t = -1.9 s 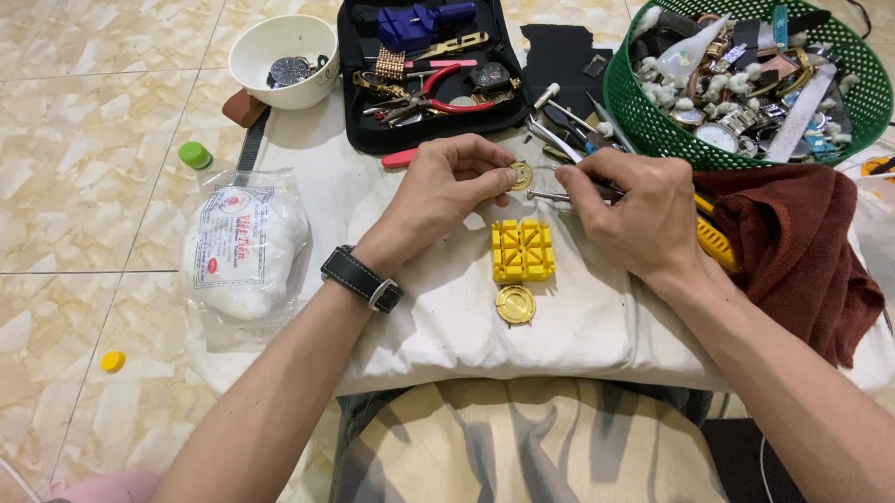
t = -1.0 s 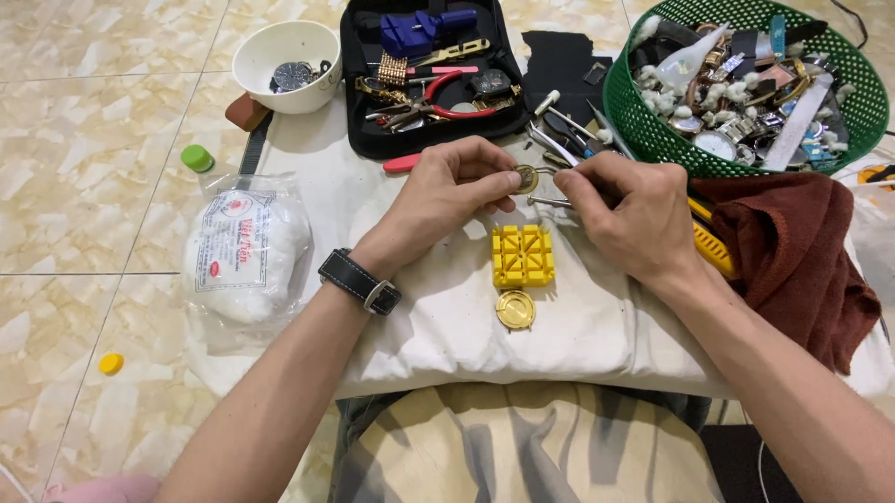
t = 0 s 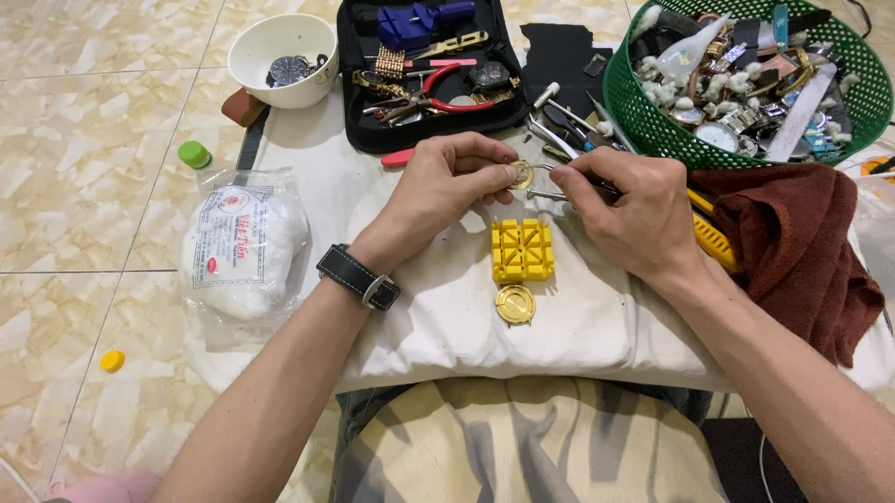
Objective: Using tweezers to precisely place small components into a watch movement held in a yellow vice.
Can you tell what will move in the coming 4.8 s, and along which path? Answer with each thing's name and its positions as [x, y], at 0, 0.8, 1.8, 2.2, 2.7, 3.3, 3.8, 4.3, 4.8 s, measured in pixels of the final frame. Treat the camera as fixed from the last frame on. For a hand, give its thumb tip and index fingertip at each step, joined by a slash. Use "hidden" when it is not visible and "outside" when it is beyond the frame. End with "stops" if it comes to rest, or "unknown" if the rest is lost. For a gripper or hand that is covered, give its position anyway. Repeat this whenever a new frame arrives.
small round gold watch movement: [522, 175] [518, 163] [526, 173] [518, 168] [514, 168] [518, 162] [516, 158] [520, 162] [511, 157]
curved metal tweezers: [552, 168] [553, 169] [550, 178] [552, 165] [546, 176] [546, 176] [553, 162] [552, 163] [559, 207]
left hand: [516, 175]/[522, 158] [512, 165]/[516, 149] [528, 190]/[529, 159] [523, 188]/[523, 155] [516, 181]/[521, 149] [513, 169]/[523, 159] [512, 171]/[521, 165] [516, 169]/[525, 158] [505, 155]/[512, 127]
right hand: [565, 165]/[560, 171] [568, 164]/[565, 172] [549, 181]/[551, 178] [564, 164]/[565, 170] [555, 174]/[555, 178] [554, 175]/[552, 180] [566, 164]/[561, 171] [567, 162]/[564, 172] [521, 259]/[533, 203]

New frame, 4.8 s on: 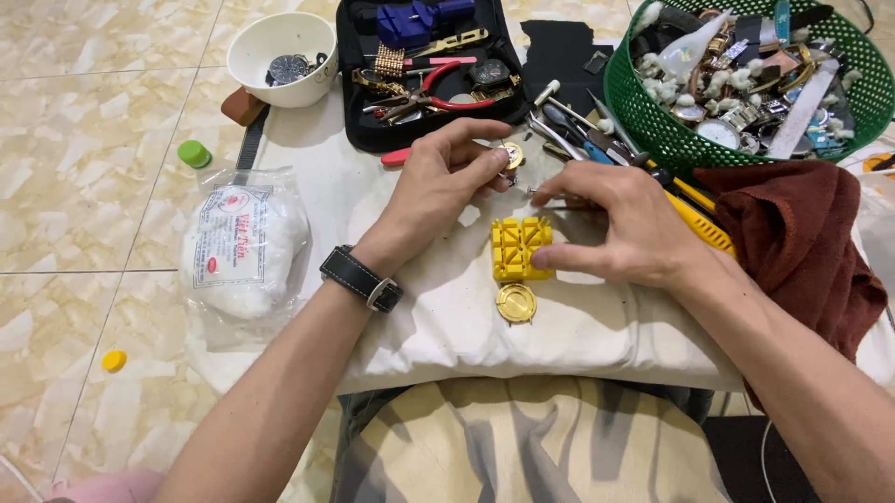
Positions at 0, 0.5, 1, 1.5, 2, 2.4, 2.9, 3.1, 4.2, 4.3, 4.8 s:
small round gold watch movement: [510, 155] [510, 158] [511, 179] [514, 181] stops
curved metal tweezers: [559, 205] [559, 199] [556, 191] [550, 170] [550, 180] stops
yellow plastic watch vice block: [522, 247] [513, 218] [512, 206] stops
left hand: [505, 153]/[511, 125] [505, 153]/[513, 129] [511, 158]/[522, 144] [505, 183]/[525, 156] [514, 187]/[518, 159] stops
right hand: [521, 257]/[533, 202] [515, 239]/[534, 185] [521, 228]/[540, 174] [560, 175]/[556, 170] [560, 175]/[559, 179] [561, 175]/[559, 180] [557, 177]/[558, 182] [554, 177]/[558, 180] [556, 175]/[561, 182] [562, 175]/[563, 180] [555, 178]/[559, 182]

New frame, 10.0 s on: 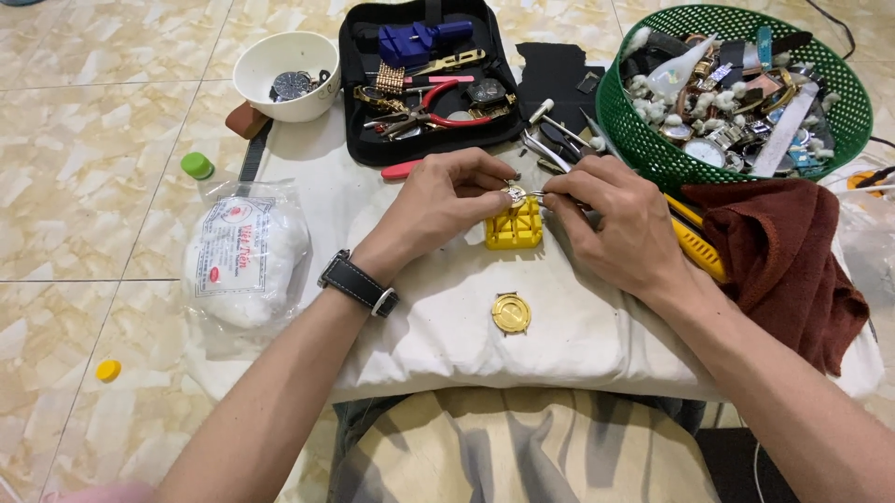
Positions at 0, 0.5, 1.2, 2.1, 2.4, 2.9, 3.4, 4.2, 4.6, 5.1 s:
left hand: [512, 204]/[518, 177] [513, 205]/[518, 179] [514, 205]/[519, 180] [513, 204]/[518, 179] [513, 203]/[518, 179] [516, 204]/[517, 181] [500, 197]/[508, 187] [508, 199]/[507, 193] [509, 199]/[508, 190] [506, 202]/[516, 188]

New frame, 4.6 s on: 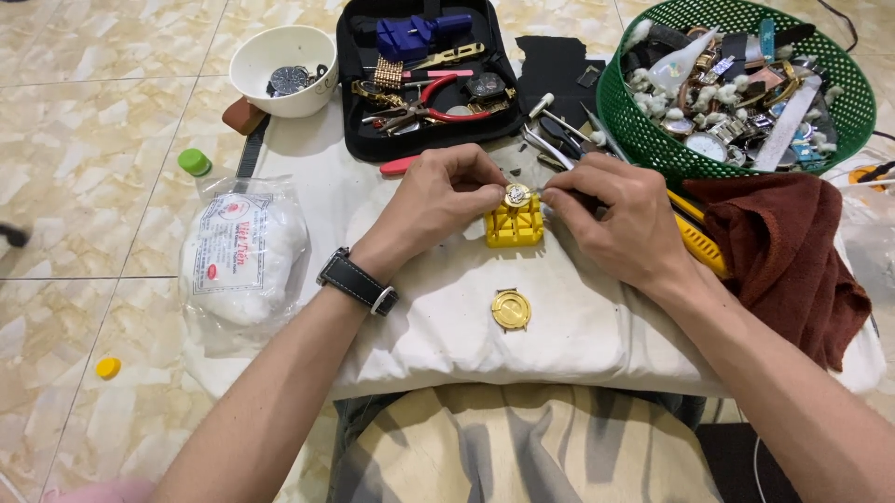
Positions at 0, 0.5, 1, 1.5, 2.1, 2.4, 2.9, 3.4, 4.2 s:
left hand: [509, 193]/[508, 185] [505, 197]/[516, 182] [517, 211]/[520, 185] [518, 210]/[518, 186] [521, 206]/[518, 186] [519, 207]/[517, 186] [519, 210]/[517, 187] [519, 211]/[518, 186] [513, 203]/[519, 190]

